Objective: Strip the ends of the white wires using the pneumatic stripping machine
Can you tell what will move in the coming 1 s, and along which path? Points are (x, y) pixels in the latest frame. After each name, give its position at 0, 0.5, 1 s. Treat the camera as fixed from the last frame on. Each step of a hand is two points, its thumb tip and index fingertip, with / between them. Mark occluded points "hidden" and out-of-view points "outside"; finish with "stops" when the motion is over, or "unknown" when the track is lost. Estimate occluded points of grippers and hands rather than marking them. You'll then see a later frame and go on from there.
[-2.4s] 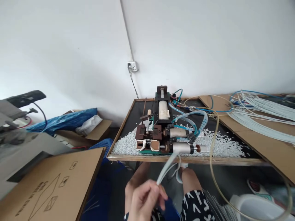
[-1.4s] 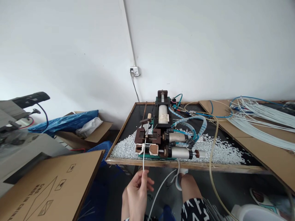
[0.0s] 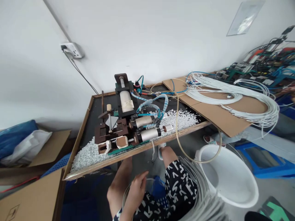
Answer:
bundle of white wires: hidden (185, 188) (191, 172)
left hand: (144, 177)/(149, 172) (158, 208)/(165, 203) unknown

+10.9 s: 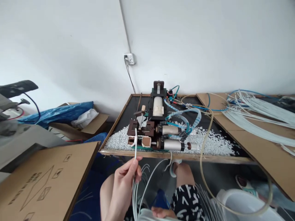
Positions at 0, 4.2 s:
right hand: (174, 174)/(172, 181) (179, 172)/(174, 174)

